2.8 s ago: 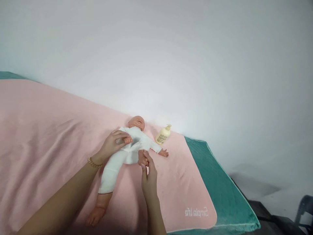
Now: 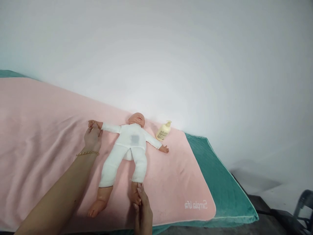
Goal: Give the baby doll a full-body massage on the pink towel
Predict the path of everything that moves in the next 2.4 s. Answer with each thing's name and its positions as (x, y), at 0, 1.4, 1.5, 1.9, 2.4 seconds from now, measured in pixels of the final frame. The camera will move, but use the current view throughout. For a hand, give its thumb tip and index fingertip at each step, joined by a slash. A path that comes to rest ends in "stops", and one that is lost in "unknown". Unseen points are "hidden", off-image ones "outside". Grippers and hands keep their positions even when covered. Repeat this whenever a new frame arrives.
right hand: (137, 202)/(139, 187) (135, 203)/(136, 188) (134, 205)/(134, 190) (140, 187)/(140, 174) (144, 155)/(144, 145)

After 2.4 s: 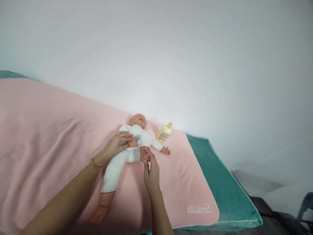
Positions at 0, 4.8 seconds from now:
left hand: (132, 142)/(135, 139) (153, 130)/(155, 128)
right hand: (146, 158)/(146, 147) (125, 131)/(132, 123)

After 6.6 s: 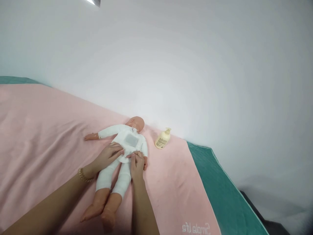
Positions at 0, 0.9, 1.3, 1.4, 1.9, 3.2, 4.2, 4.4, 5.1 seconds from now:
left hand: (124, 150)/(123, 155) (122, 149)/(126, 147) (125, 143)/(126, 146) (125, 136)/(126, 140) (131, 133)/(130, 138) (130, 135)/(130, 137) (125, 133)/(127, 136) (121, 136)/(122, 142) (122, 146)/(122, 154)
right hand: (134, 153)/(126, 156) (133, 153)/(131, 148) (137, 147)/(132, 146) (143, 141)/(137, 141) (136, 134)/(131, 138) (133, 136)/(131, 136) (138, 139)/(133, 138) (138, 146)/(130, 147) (133, 152)/(125, 155)

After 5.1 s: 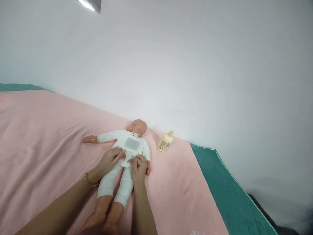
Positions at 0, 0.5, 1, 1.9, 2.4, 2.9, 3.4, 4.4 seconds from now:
left hand: (125, 151)/(124, 159) (126, 151)/(125, 157) (126, 150)/(127, 154) (129, 139)/(128, 145) (132, 135)/(132, 140) (132, 136)/(132, 139) (132, 136)/(132, 138) (123, 150)/(122, 157)
right hand: (135, 156)/(128, 159) (136, 155)/(128, 158) (136, 154)/(130, 156) (141, 144)/(136, 143) (137, 139)/(133, 142) (136, 140)/(133, 140) (135, 140)/(133, 137) (136, 155)/(128, 161)

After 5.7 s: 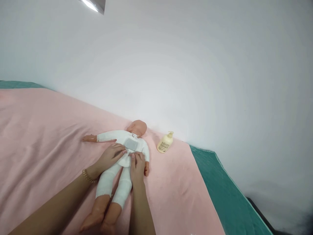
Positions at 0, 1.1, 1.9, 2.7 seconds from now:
left hand: (126, 151)/(126, 154) (131, 132)/(131, 137) (131, 137)/(131, 139) (131, 136)/(132, 137)
right hand: (134, 154)/(129, 155) (141, 136)/(136, 139) (137, 139)/(134, 139) (135, 139)/(133, 138)

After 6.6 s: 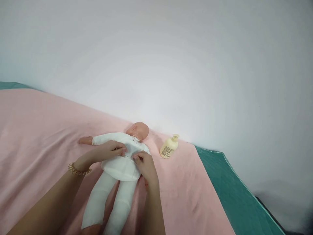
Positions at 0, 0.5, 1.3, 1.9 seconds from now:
right hand: (136, 155)/(130, 157) (133, 149)/(129, 149) (132, 148)/(131, 144) (130, 149)/(131, 143)

